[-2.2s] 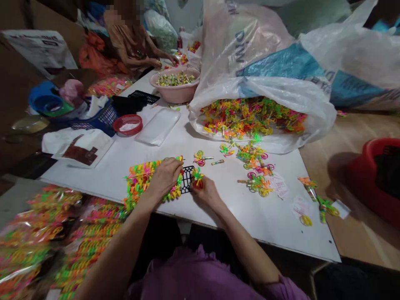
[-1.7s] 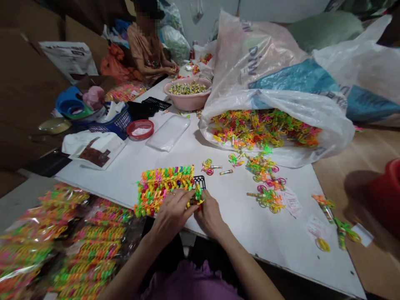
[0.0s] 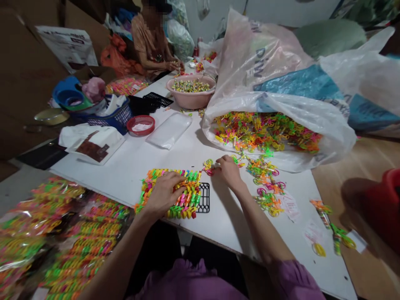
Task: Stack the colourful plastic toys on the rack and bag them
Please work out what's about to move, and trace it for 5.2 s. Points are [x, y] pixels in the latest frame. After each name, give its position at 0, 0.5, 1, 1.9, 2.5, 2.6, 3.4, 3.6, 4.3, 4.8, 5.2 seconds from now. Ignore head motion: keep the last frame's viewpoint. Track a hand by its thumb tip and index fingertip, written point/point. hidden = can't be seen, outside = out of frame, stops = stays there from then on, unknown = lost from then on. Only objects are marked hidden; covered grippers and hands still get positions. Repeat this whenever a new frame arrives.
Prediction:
toy bicycle with pink and yellow wheels: [209, 167] [215, 186] [215, 188] [205, 185] [205, 184] hidden hidden hidden hidden hidden hidden
green and yellow toy bicycle: [239, 162] [239, 162] [239, 162] [239, 162] [239, 162] [239, 162] [239, 162] [236, 159] [214, 179] [205, 198] [197, 204]
left hand: [185, 186]/[188, 181] [189, 186]/[190, 182] [189, 183]/[191, 184] [200, 184]/[205, 177] [207, 187]/[210, 180] [208, 186]/[210, 183] [202, 184]/[202, 186] [201, 183]/[201, 184] [208, 186]/[204, 178] [191, 201]/[192, 191] [198, 207]/[201, 201]
right hand: [218, 167]/[215, 165] [216, 189]/[217, 189] [210, 192]/[211, 192] [204, 189]/[201, 186] [203, 189]/[200, 183] [203, 189]/[199, 183] [217, 178]/[213, 174] [244, 158]/[239, 158] [214, 189]/[215, 188] [201, 203]/[199, 199] [197, 204]/[195, 205]

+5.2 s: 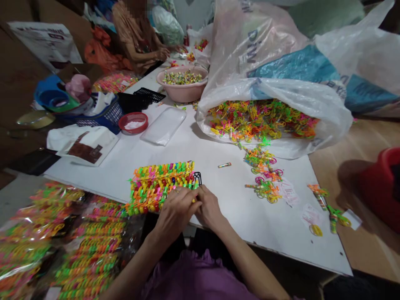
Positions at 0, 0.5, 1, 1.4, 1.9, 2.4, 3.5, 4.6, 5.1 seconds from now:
green toy bicycle: hidden hidden [245, 146] [226, 164] [227, 178] [215, 169] [191, 183] hidden hidden
orange toy bicycle with green wheels: hidden hidden hidden hidden [241, 157] [241, 157] [241, 157] [238, 156] [214, 170]
left hand: [196, 200]/[198, 194] [198, 190]/[200, 186] [194, 189]/[195, 186] [193, 187]/[194, 186] [193, 186]/[190, 186] [206, 179]/[202, 175] [186, 184]/[192, 180] [202, 177]/[201, 177] [212, 179]/[206, 178]
right hand: [195, 197]/[193, 198] [198, 210]/[197, 207] [248, 146]/[247, 146] [232, 176]/[228, 174] [230, 181]/[234, 181] [217, 180]/[219, 180] [193, 188]/[190, 184] [246, 157]/[244, 158] [216, 179]/[217, 177]

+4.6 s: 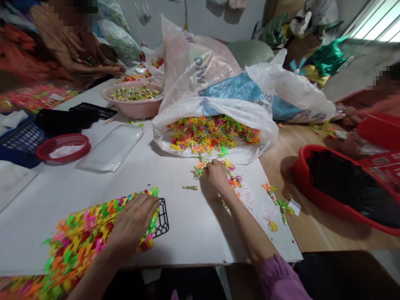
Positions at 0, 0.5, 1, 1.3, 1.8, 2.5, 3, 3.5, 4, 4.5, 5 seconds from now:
orange toy bicycle with green wheels: [201, 169] [173, 192] [172, 210] [162, 219] [163, 215] hidden hidden hidden hidden hidden hidden
orange and yellow toy bicycle: hidden hidden hidden hidden hidden hidden hidden [207, 184] [189, 197] [163, 202] [160, 199]
left hand: [158, 205]/[160, 204] [168, 206]/[162, 206] [139, 231]/[141, 223] [152, 236]/[156, 224] [157, 234]/[161, 218] [150, 240]/[161, 232] [153, 240]/[159, 230] [159, 211]/[161, 208] [156, 208]/[160, 206] [162, 209]/[163, 200] [162, 210]/[163, 200]
right hand: [209, 170]/[207, 170] [176, 202]/[178, 200] [165, 222]/[163, 218] [160, 226]/[156, 226] [162, 228]/[158, 226] [159, 234]/[156, 229] [209, 186]/[206, 185] [208, 195]/[209, 195] [180, 208]/[187, 209] [164, 209]/[161, 205] [161, 207]/[158, 203]

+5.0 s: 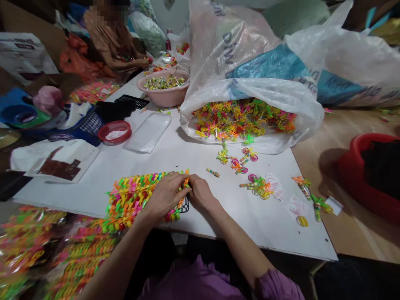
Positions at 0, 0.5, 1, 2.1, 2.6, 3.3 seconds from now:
yellow and lime toy bicycle: [223, 155] [223, 155] [205, 172] hidden hidden hidden
left hand: [188, 187]/[189, 179] [184, 187]/[185, 186] [183, 183]/[184, 186] [180, 213]/[183, 205] [133, 246]/[133, 238] [128, 223]/[125, 217]
right hand: [187, 185]/[184, 182] [206, 174]/[203, 173] [206, 182]/[205, 180] [191, 197]/[188, 195] [175, 177]/[179, 172] [170, 188]/[170, 186]

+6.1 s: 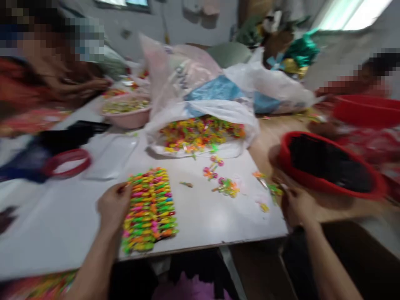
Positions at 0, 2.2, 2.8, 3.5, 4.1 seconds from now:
black rack stacked with colourful toys: [149, 208] [38, 255] stops
white paper label: [281, 185] hidden [128, 217] stops
clear plastic bag: hidden [64, 94] [107, 171] [7, 257] [81, 181]
left hand: [126, 187]/[124, 187] [38, 65]/[47, 73] [91, 151]/[99, 147] outside [45, 200]/[43, 199]

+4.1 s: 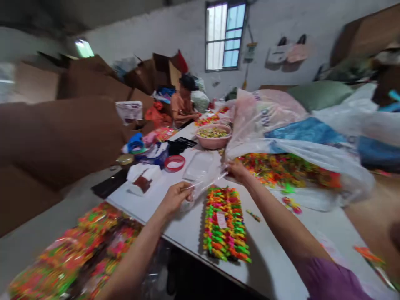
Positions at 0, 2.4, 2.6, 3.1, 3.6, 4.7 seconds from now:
black rack stacked with colourful toys: [225, 223] [225, 223] [225, 223] [237, 229] [237, 246] [240, 258]
white paper label: [221, 220] [221, 220] [221, 220] [225, 266] [227, 280] [221, 283]
clear plastic bag: [206, 179] [223, 200] [225, 199] [229, 224] [230, 246] [228, 254]
left hand: [191, 183]/[190, 182] [204, 222]/[203, 222] [204, 216]/[203, 213] [200, 266]/[205, 265] [200, 298]/[204, 298] [210, 279]/[210, 279]

